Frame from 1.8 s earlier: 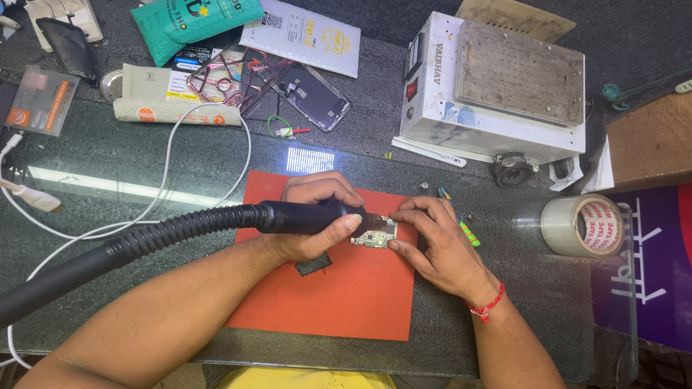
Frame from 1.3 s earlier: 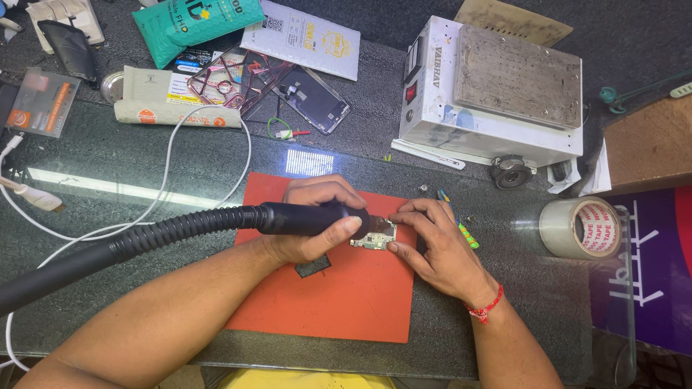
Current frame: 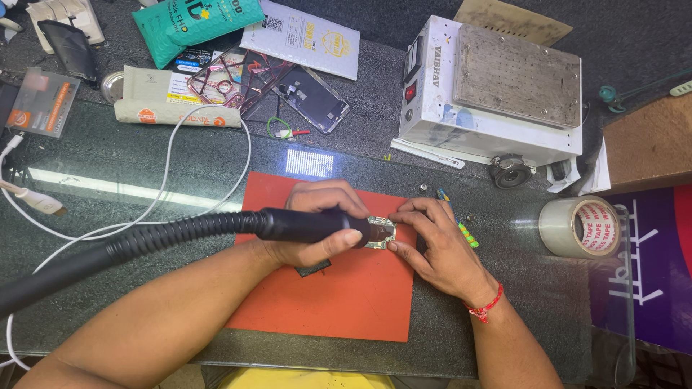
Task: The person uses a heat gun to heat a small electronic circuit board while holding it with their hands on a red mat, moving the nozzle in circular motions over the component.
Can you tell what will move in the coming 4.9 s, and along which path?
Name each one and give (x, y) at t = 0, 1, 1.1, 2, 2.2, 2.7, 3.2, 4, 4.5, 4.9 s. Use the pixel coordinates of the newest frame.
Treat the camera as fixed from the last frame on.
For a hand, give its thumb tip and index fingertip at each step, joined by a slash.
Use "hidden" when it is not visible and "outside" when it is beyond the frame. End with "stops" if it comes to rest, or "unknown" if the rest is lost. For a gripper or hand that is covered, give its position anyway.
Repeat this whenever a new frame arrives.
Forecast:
black hot air gun with hose: (308, 227) (301, 218) (304, 218) (309, 221) (303, 220) (297, 219) (301, 224) (315, 232) (312, 226) (309, 226)
left hand: (355, 235)/(356, 219) (351, 216)/(346, 206) (354, 216)/(350, 205) (358, 225)/(354, 208) (355, 219)/(349, 206) (347, 214)/(342, 205) (349, 223)/(347, 209) (358, 248)/(357, 226) (358, 238)/(358, 220) (356, 236)/(354, 217)

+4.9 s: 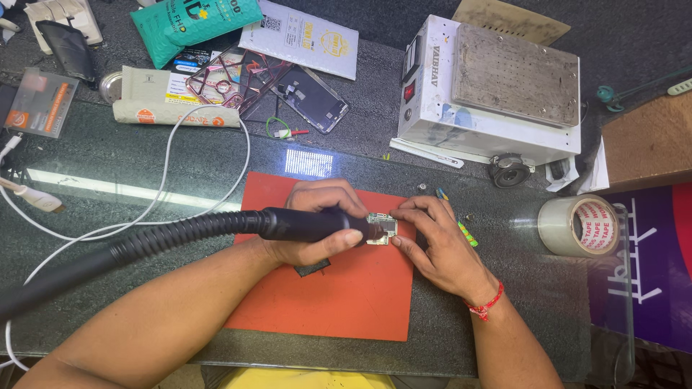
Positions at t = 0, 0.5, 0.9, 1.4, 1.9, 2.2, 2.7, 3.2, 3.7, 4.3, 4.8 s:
black hot air gun with hose: (309, 226) (309, 222) (307, 224) (306, 216) (308, 222) (306, 221) (303, 211) (305, 214) (305, 218) (302, 209) (305, 220)
left hand: (356, 235)/(354, 216) (356, 230)/(355, 211) (354, 230)/(354, 217) (355, 221)/(353, 205) (352, 233)/(355, 216) (353, 231)/(355, 216) (353, 214)/(353, 201) (355, 221)/(353, 205) (352, 223)/(354, 212) (352, 214)/(351, 204) (350, 229)/(355, 215)

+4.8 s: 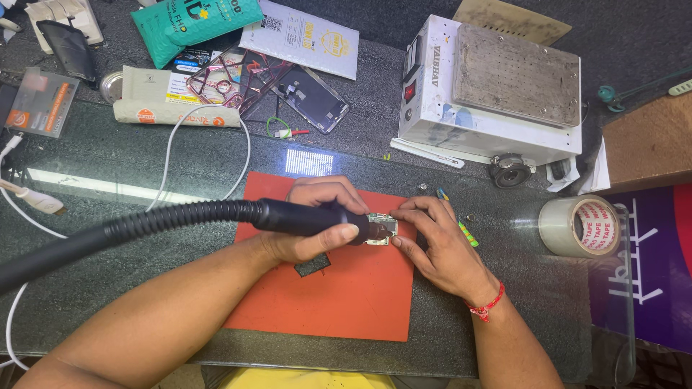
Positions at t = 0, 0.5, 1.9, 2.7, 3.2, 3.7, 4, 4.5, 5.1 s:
left hand: (351, 230)/(356, 216) (351, 215)/(352, 206) (353, 227)/(357, 216) (352, 227)/(358, 218) (355, 224)/(358, 209) (357, 232)/(361, 216) (361, 228)/(362, 210) (363, 240)/(365, 218) (360, 232)/(360, 210)

